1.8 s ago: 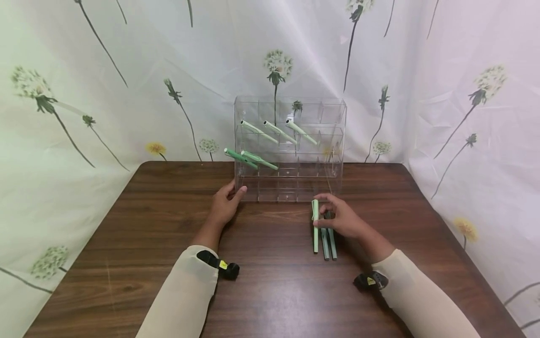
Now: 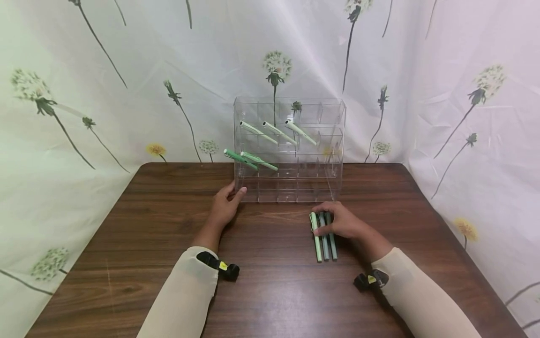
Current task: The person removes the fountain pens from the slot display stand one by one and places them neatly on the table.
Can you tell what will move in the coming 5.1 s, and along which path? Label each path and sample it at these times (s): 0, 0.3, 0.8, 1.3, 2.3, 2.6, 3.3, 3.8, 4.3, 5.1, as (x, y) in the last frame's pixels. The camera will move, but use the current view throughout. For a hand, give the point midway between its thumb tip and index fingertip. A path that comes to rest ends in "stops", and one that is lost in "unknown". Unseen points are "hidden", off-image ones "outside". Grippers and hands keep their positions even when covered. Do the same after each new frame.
right hand: (301, 221) (301, 222) (301, 222) (301, 221) (298, 215) (295, 210) (273, 188) (261, 171) (253, 162) (247, 158)

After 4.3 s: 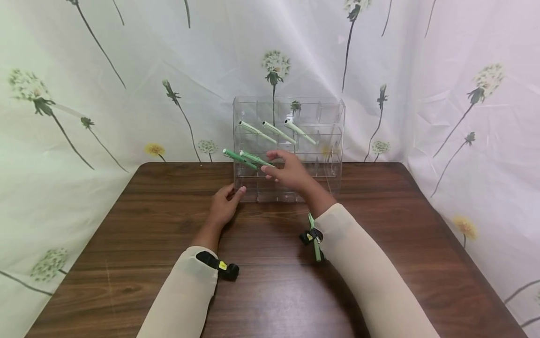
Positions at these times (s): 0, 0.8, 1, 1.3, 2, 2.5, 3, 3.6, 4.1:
mint green fountain pen: (258, 161) (258, 160) (258, 160) (258, 160) (260, 159) (264, 154) (265, 150) (267, 164) (275, 183)
right hand: (253, 162) (247, 158) (245, 158) (243, 159) (245, 157) (248, 149) (249, 144) (250, 154) (255, 162)

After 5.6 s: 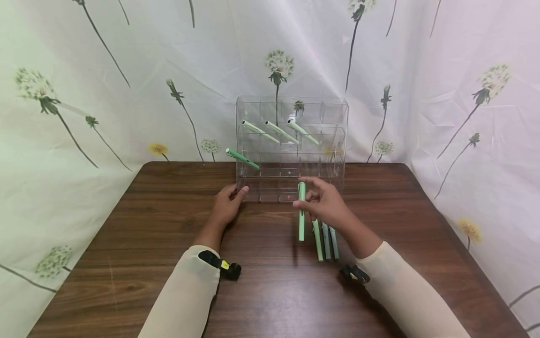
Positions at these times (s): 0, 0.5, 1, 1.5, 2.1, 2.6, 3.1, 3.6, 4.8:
mint green fountain pen: (302, 211) (308, 217) (311, 222) (311, 227) (310, 230) (310, 232) (310, 234) stops
right hand: (284, 191) (291, 197) (295, 203) (296, 209) (293, 212) (293, 214) (293, 217) (292, 219) (290, 222)

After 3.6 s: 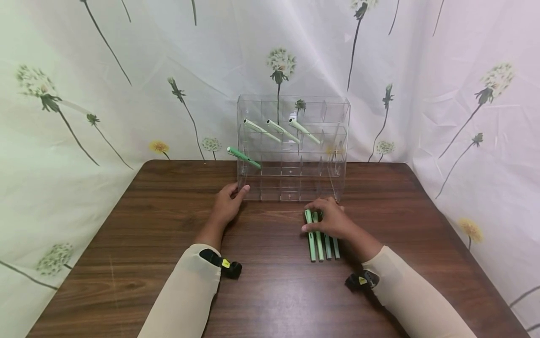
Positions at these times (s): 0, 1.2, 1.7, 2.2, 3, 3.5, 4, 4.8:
right hand: (293, 218) (291, 221) (292, 214) (291, 202) (283, 179) (265, 167) (252, 157) (237, 155)

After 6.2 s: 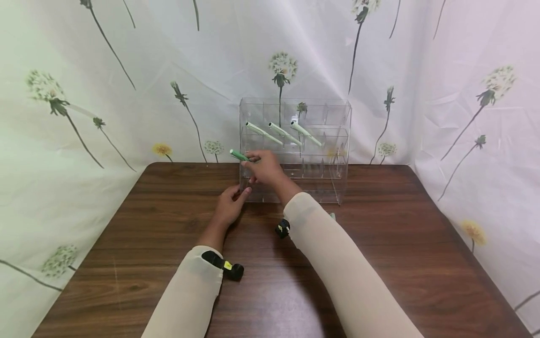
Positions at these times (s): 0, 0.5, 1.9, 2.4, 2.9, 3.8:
deeper green fountain pen: (246, 160) (249, 156) (270, 178) (280, 192) (288, 205) (308, 219)
right hand: (232, 161) (233, 155) (254, 164) (263, 171) (271, 187) (292, 201)

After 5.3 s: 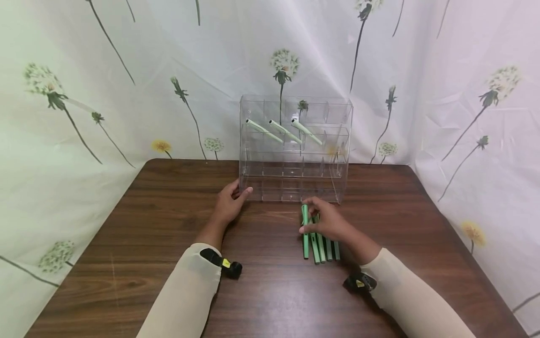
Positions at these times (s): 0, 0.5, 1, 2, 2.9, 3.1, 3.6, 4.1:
right hand: (290, 216) (290, 220) (290, 221) (289, 223) (292, 216) (292, 212) (295, 193) (291, 177)

